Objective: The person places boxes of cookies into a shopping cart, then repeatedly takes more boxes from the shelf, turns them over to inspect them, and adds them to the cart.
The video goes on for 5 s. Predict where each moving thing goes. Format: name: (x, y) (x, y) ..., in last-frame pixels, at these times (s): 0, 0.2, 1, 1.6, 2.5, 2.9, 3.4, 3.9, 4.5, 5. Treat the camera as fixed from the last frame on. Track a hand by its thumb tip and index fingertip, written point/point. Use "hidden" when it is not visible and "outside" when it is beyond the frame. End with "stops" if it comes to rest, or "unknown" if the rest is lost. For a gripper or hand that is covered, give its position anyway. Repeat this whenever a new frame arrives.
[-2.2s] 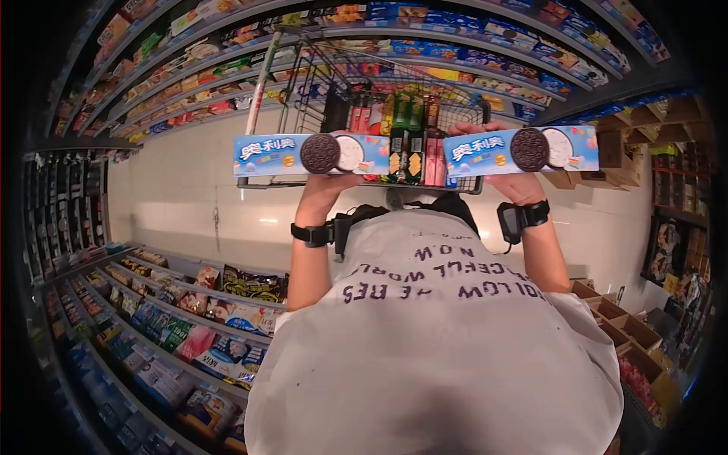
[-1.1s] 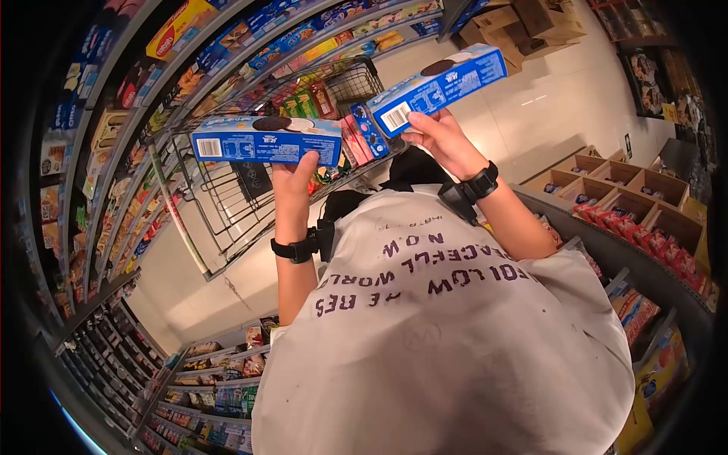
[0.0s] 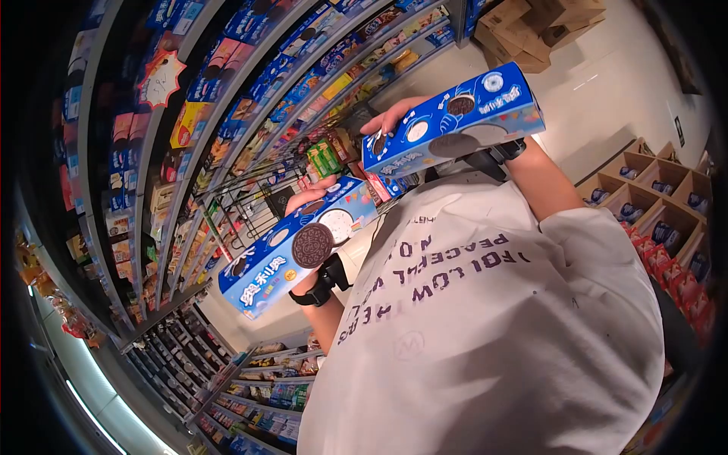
blue birthday-cake Oreo box: (298, 247) (300, 243) (315, 191) (331, 197) (365, 212) (367, 225) (372, 244) (339, 258) (320, 212) (348, 191)
blue birthday-cake Oreo box: (453, 121) (446, 115) (362, 114) (351, 126) (353, 175) (353, 196) (353, 225) (324, 240) (317, 194) (315, 153)
left hand: (322, 217)/(320, 192) (312, 208)/(314, 179) (313, 232)/(282, 217) (320, 235)/(292, 217) (352, 244)/(327, 216) (326, 243)/(311, 233) (330, 257)/(318, 249) (307, 266)/(291, 254) (306, 233)/(282, 217) (326, 194)/(287, 171)
right hand: (440, 110)/(393, 112) (440, 123)/(388, 114) (396, 146)/(366, 125) (398, 121)/(374, 99) (398, 163)/(365, 150) (396, 185)/(361, 175) (384, 207)/(362, 191) (357, 228)/(338, 199) (332, 141)/(333, 167) (310, 105)/(316, 128)

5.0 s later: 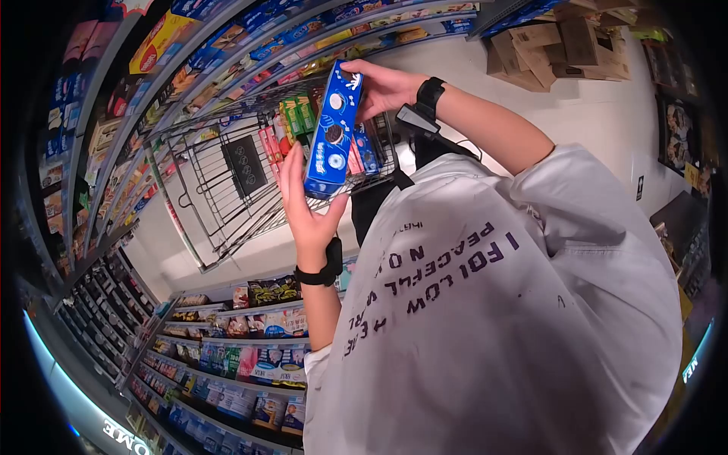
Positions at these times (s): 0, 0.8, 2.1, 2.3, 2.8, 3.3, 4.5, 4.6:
blue birthday-cake Oreo box: (343, 172) (370, 148) hidden hidden hidden hidden hidden hidden
blue birthday-cake Oreo box: (334, 129) (387, 146) (388, 142) (391, 145) (392, 150) (385, 143) (398, 148) (398, 147)
left hand: (347, 190)/(300, 147) (389, 160)/(364, 134) (383, 160)/(374, 154) (384, 164)/(376, 156) (385, 172)/(377, 164) (384, 164)/(380, 155) (391, 166)/(381, 154) (392, 164)/(382, 153)
right hand: (341, 65)/(330, 91) (372, 127)/(362, 118) (374, 130)/(374, 123) (379, 130)/(375, 124) (384, 132)/(378, 129) (372, 124)/(372, 124) (392, 138)/(389, 132) (391, 138)/(387, 132)

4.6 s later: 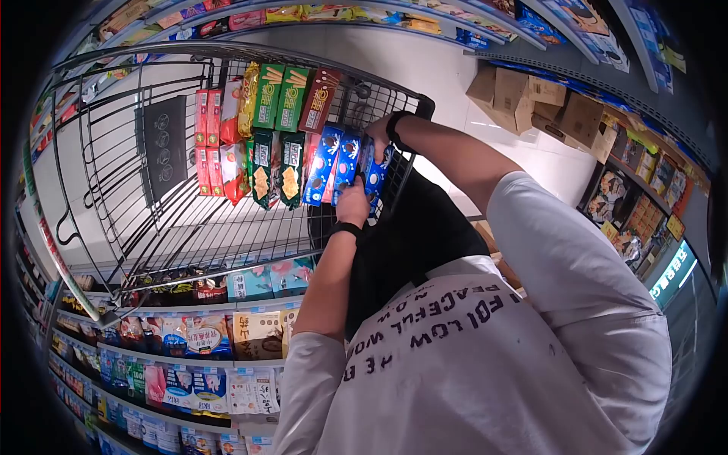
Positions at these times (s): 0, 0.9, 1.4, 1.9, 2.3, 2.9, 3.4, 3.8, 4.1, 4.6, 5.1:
blue birthday-cake Oreo box: (377, 171) (374, 173) (374, 180) (364, 183) (357, 174) (382, 138) stops
blue Oreo box with pink filling pictures: (322, 165) (322, 165) (325, 154) (334, 161) (339, 166) (362, 136) stops
wire shopping cart: (237, 162) (237, 162) (237, 162) (237, 162) (237, 162) (225, 156) (224, 152) (249, 143) (272, 136) (342, 127) (342, 127)
left hand: (370, 196)/(358, 176) (366, 188)/(356, 174) (341, 168)/(330, 161) (348, 182)/(325, 165) (361, 191)/(340, 167) (121, 314)/(93, 314) (99, 286)/(86, 291) (116, 290)/(97, 293) (131, 285)/(110, 292) unknown
right hand: (381, 164)/(371, 148) (382, 157)/(372, 139) (384, 165)/(365, 133) (369, 158)/(367, 143) (381, 196)/(379, 187) (387, 242)/(385, 226) (353, 262)/(349, 246) (365, 250)/(365, 235) (385, 235)/(381, 221) (665, 163)/(662, 145) unknown

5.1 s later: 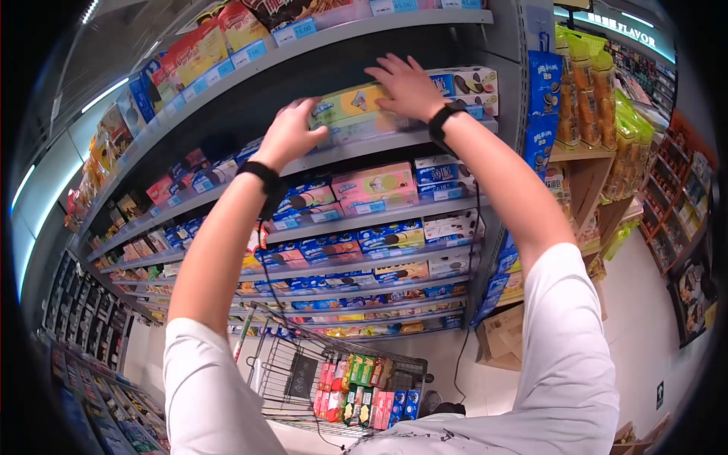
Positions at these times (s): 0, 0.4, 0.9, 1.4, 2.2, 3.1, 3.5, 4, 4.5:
green and yellow Oreo box: (355, 104) (349, 104) (335, 75) (377, 317) (312, 383) (272, 394) (271, 394) (276, 400) (265, 399)
left hand: (323, 128)/(317, 98) (340, 118)/(331, 91) (321, 95)/(310, 67) (332, 306)/(335, 299) (271, 381)/(275, 370) (233, 407)/(233, 377) (222, 396)/(232, 382) (220, 393)/(245, 399) (211, 387)/(226, 379)
right hand: (383, 91)/(373, 66) (383, 114)/(372, 92) (373, 82)/(360, 55) (409, 303)/(405, 289) (341, 379)/(339, 351) (297, 408)/(301, 386) (294, 399)/(303, 386) (291, 393)/(297, 396) (283, 402)/(290, 401)

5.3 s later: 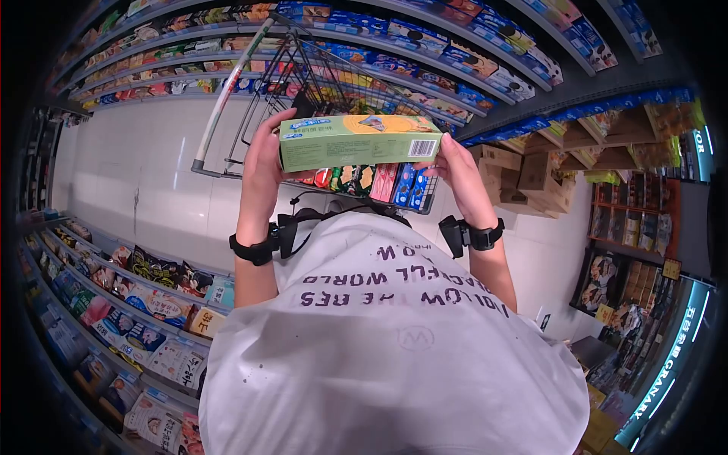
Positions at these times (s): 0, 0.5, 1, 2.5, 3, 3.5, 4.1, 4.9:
green and yellow Oreo box: (359, 142) (354, 143) (370, 155) (397, 145) (370, 139) (375, 154) (409, 186) (408, 145)
left hand: (271, 130)/(293, 111) (274, 123)/(296, 122) (294, 137)/(316, 142) (352, 176)/(353, 129) (328, 151)/(325, 119) (332, 162)/(328, 129) (385, 196)/(380, 180) (412, 151)/(398, 141)
right hand: (446, 135)/(422, 135) (440, 155)/(427, 134) (451, 156)/(429, 158) (441, 169)/(444, 128) (415, 182)/(420, 144) (425, 171)/(425, 143) (454, 171)/(445, 168) (454, 165)/(449, 162)

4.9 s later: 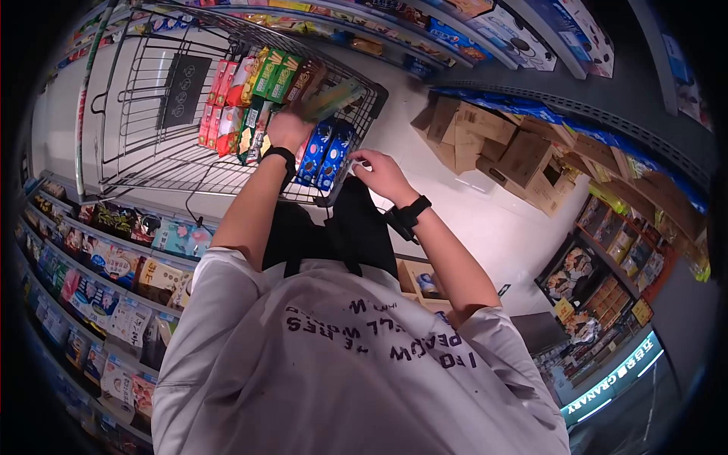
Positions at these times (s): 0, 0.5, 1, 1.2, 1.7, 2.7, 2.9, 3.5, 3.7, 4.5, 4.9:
green and yellow Oreo box: (326, 104) (288, 139) (315, 138) (313, 153) (314, 161) (324, 137) stops
wire shopping cart: (233, 108) (233, 108) (233, 108) (233, 108) (233, 108) (233, 108) (221, 110) (197, 133) (199, 130) (293, 159) (293, 159)
left hand: (315, 123)/(298, 107) (275, 161)/(259, 156) (290, 172)/(284, 148) (278, 179)/(289, 158) (231, 180)/(233, 168) (141, 264)/(138, 246) (92, 236)/(86, 221) (84, 159)/(79, 150) (82, 162)/(78, 150) unknown
right hand: (355, 166)/(353, 156) (323, 123)/(327, 114) (310, 130)/(309, 115) (307, 139)/(292, 125) (296, 156)/(286, 150) (290, 172)/(289, 164) (281, 194)/(280, 185) (255, 218)/(264, 199) (265, 196)/(273, 186) unknown

